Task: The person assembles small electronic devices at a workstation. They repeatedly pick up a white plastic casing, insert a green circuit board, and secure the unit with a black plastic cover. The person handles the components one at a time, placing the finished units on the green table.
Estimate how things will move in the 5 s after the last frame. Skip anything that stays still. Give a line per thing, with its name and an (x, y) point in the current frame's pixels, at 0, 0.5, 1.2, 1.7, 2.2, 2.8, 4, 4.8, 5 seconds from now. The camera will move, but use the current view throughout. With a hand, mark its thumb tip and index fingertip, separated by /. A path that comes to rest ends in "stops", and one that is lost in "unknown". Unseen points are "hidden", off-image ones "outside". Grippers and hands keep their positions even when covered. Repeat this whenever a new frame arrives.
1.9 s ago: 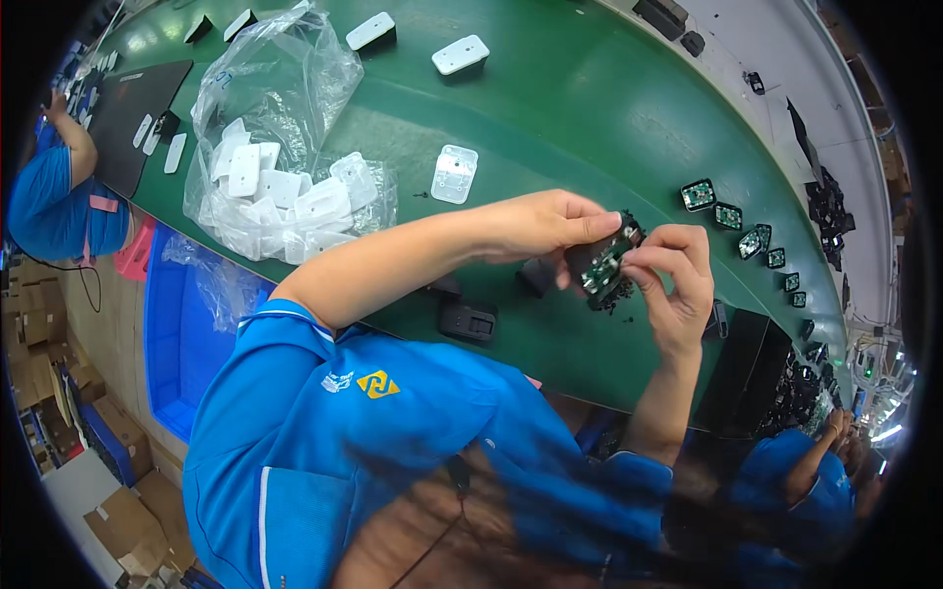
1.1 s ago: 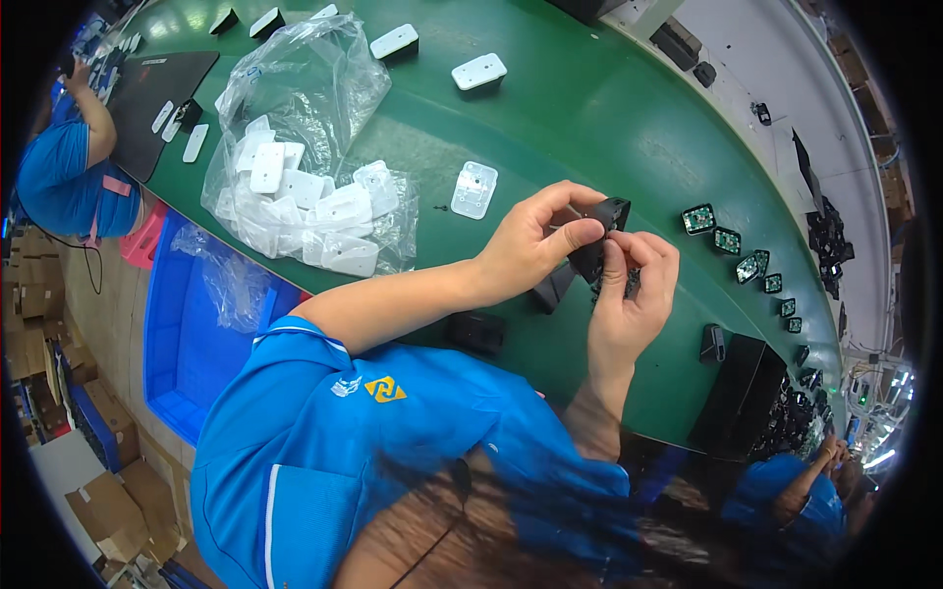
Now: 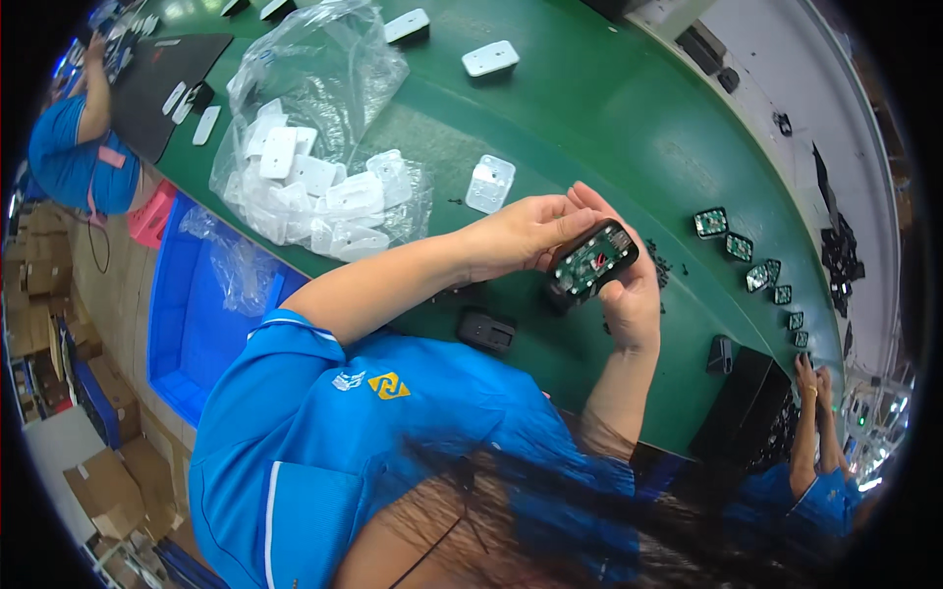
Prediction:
black housing with circuit board: (592, 261) (586, 197) (594, 200) (584, 192) stops
white plastic cover: (489, 184) (519, 175) (508, 180) hidden hidden hidden (532, 208) (544, 212) (532, 208)
small black plastic pin: (455, 202) (455, 202) (455, 202) (455, 202) (466, 201) (537, 207) (545, 218) (534, 221) (532, 222)
left hand: (586, 209)/(595, 235) (506, 199)/(508, 162) (500, 175)/(508, 154) (483, 150)/(485, 131) (401, 144)/(406, 130) (525, 234)/(519, 220) (515, 205)/(521, 203) (527, 232)/(524, 216) (518, 217)/(514, 214)
right hand: (610, 295)/(595, 211) (600, 212)/(601, 173) (600, 216)/(609, 185) (502, 211)/(501, 193) (479, 207)/(475, 198) (546, 216)/(545, 217) (552, 225)/(562, 224) (539, 227)/(550, 233) (555, 221)/(586, 201)

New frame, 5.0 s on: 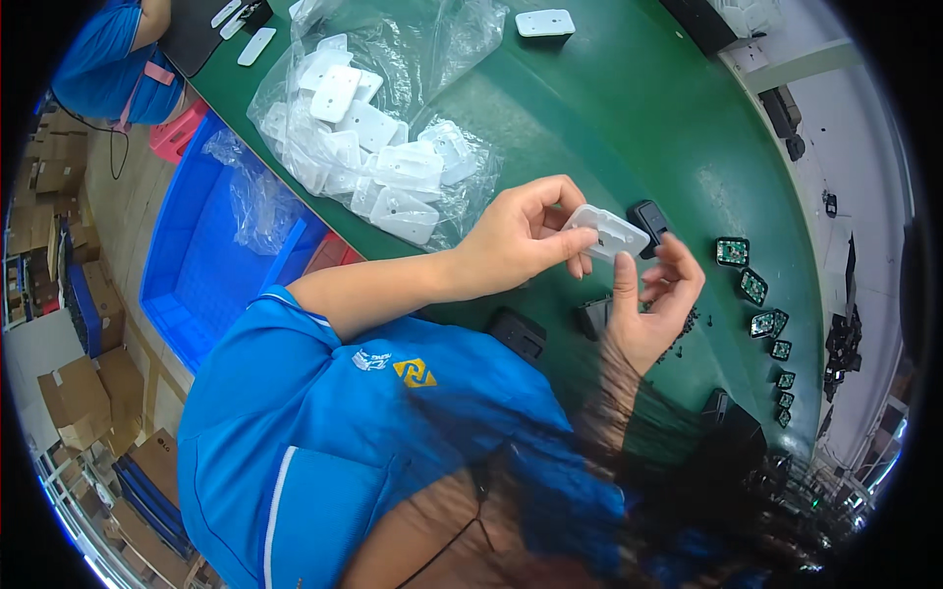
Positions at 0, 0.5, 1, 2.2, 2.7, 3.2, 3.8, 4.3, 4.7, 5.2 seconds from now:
black housing with circuit board: (648, 225) (648, 225) (642, 240) hidden hidden hidden (601, 278) stops
black housing with circuit board: (731, 252) (731, 252) (731, 252) (636, 276) (651, 275) (634, 276) (643, 245) (655, 238) (604, 180) (592, 182)
white plastic cover: (607, 234) (601, 245) (566, 158) (593, 180) (593, 180) (593, 180) (593, 180) (607, 184) (590, 183) hidden
small black plastic pin: (598, 244) (591, 243) (564, 150) (595, 174) (595, 174) (595, 174) (602, 182) (606, 186) hidden hidden
left hand: (591, 239)/(586, 232) (571, 232)/(591, 231) (558, 132)/(565, 132) (648, 224)/(631, 291) (643, 305)/(664, 235) (621, 311)/(652, 242) (635, 212)/(614, 205) (575, 189)/(598, 168) (557, 168)/(600, 162) (552, 180)/(591, 168)
right hand: (622, 252)/(657, 240) (598, 249)/(614, 252) (643, 256)/(657, 234) (640, 307)/(660, 261) (657, 282)/(686, 285) (637, 291)/(647, 283) (660, 268)/(666, 219) (656, 249)/(671, 218) (613, 197)/(622, 165) (604, 203)/(604, 171)

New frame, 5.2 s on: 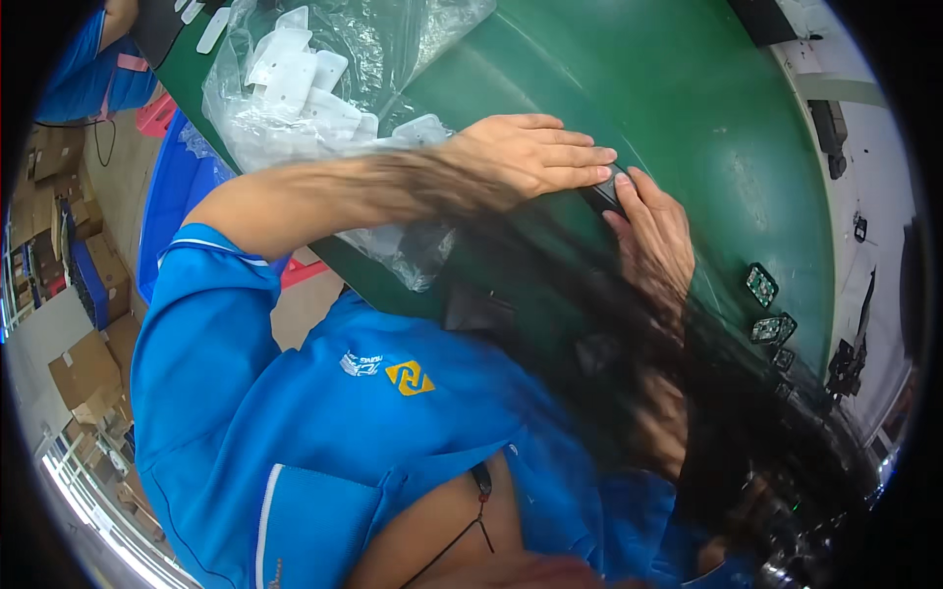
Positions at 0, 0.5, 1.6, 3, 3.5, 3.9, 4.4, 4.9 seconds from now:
black housing with circuit board: (604, 191) (608, 200) (644, 191) (695, 116) stops
white plastic cover: hidden hidden hidden (428, 164) (449, 183) (559, 208) (674, 372) (648, 356)
left hand: (555, 183)/(605, 172) (557, 155)/(612, 162) (627, 184)/(640, 151) (410, 147)/(418, 105) (432, 179)/(446, 137) (517, 205)/(562, 174) (651, 372)/(669, 362) (624, 348)/(656, 306)
right hand: (616, 212)/(621, 178) (624, 205)/(635, 172) (666, 187)/(662, 161) (713, 389)/(719, 378) (701, 319)/(707, 321) (700, 337)/(704, 338) (670, 373)/(674, 366) (657, 368)/(663, 368)

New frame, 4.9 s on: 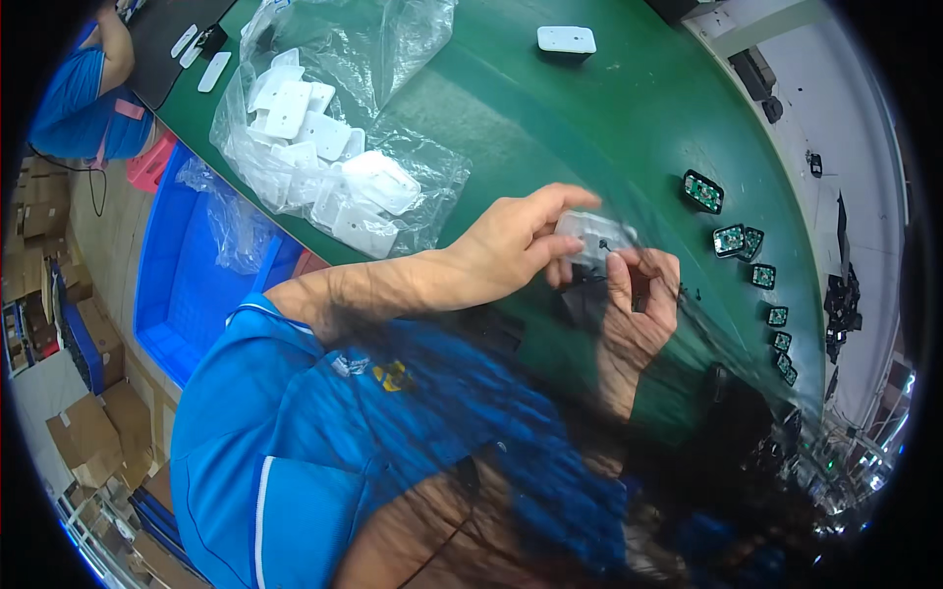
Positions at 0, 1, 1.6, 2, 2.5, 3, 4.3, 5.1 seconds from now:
black housing with circuit board: (701, 191) (701, 191) (697, 181) (687, 181) (592, 266) (615, 284) (621, 247) (593, 168)
white plastic cover: (594, 240) (591, 245) (537, 157) (515, 150) (518, 145) (518, 145) (518, 145) (551, 157)
small black plastic pin: (604, 244) hidden (534, 149) (515, 141) (520, 137) (520, 137) (520, 137) hidden
left hand: (573, 246)/(592, 207) (575, 253)/(572, 244) (524, 130)/(532, 128) (521, 123)/(534, 112) (589, 227)/(591, 271) (598, 325)/(631, 240) (612, 207)/(593, 211) (523, 156)/(560, 132)
right hand: (610, 256)/(618, 258) (587, 254)/(606, 240) (665, 188)/(683, 172) (679, 196)/(715, 160) (604, 284)/(613, 235) (637, 289)/(664, 291) (638, 267)/(625, 211) (608, 194)/(613, 158)

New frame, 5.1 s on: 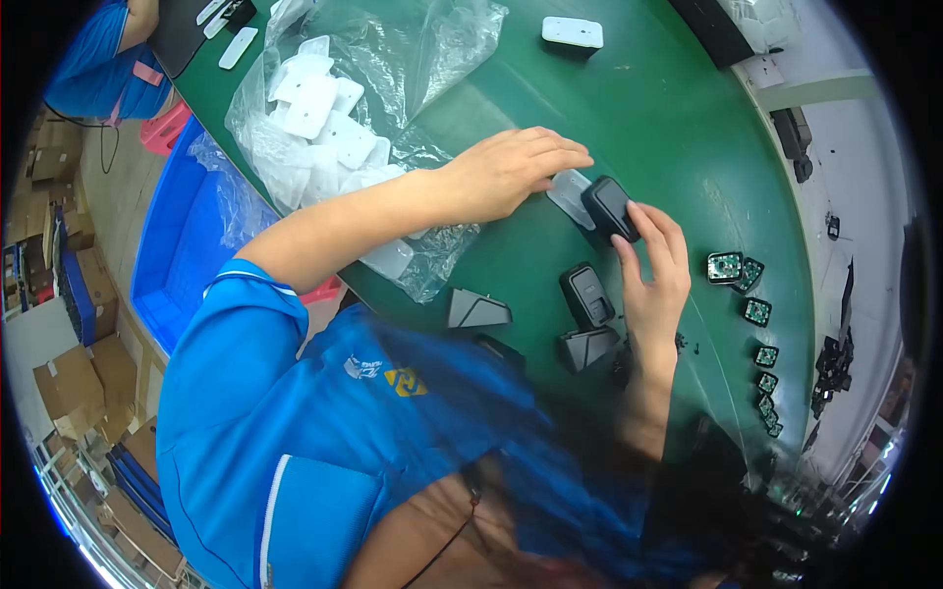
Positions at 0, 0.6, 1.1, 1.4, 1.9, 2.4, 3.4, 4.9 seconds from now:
black housing with circuit board: (611, 209) (576, 196) (573, 194) (588, 201) (635, 183) (632, 125) stops
white plastic cover: (572, 196) hidden hidden hidden (646, 168) (638, 109) stops
white plastic cover: hidden hidden hidden hidden hidden hidden (376, 147) (594, 333)
left hand: (543, 185)/(584, 167) (521, 192)/(571, 184) (527, 195)/(570, 179) (551, 199)/(578, 177) (633, 150)/(623, 142) (618, 97)/(593, 99) (354, 168)/(370, 126) (609, 313)/(626, 298)
right hand: (622, 238)/(634, 204) (596, 225)/(592, 191) (607, 223)/(591, 188) (604, 208)/(599, 177) (660, 193)/(698, 164) (700, 350)/(705, 346) (709, 330)/(712, 327) (622, 318)/(627, 316)

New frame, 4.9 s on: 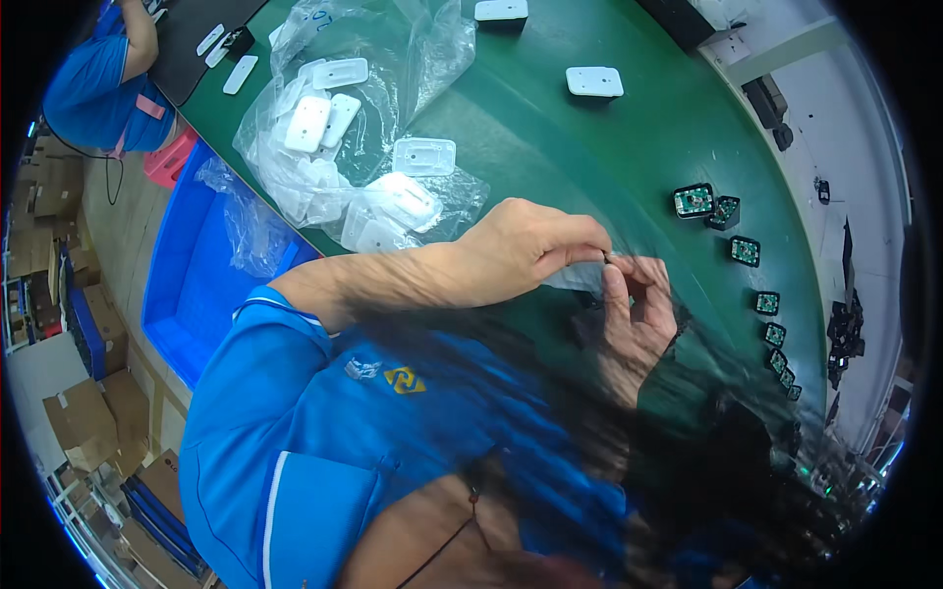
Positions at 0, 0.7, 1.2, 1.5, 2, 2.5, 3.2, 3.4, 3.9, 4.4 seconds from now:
black housing with circuit board: (693, 200) (693, 200) (693, 200) (693, 200) (693, 200) (681, 187) (596, 295) (605, 295) stops
white plastic cover: (578, 275) (602, 240) (604, 240) (598, 252) (593, 239) (538, 187) stops
small black plastic pin: (607, 258) (594, 249) (592, 244) (591, 241) (589, 236) (543, 177) stops
left hand: (591, 260)/(604, 244) (579, 252)/(579, 241) (581, 249)/(590, 235) (580, 257)/(581, 246) (570, 215)/(574, 211) (543, 160)/(554, 157) (597, 255)/(594, 293) (595, 290)/(608, 262) (593, 297)/(603, 244) (583, 319)/(615, 244)
right hand: (605, 265)/(610, 264) (596, 266)/(611, 262) (587, 257)/(600, 263) (593, 265)/(622, 238) (592, 247)/(607, 236) (694, 211)/(696, 159) (605, 306)/(615, 274) (617, 295)/(634, 287) (609, 283)/(618, 276) (607, 287)/(617, 281)

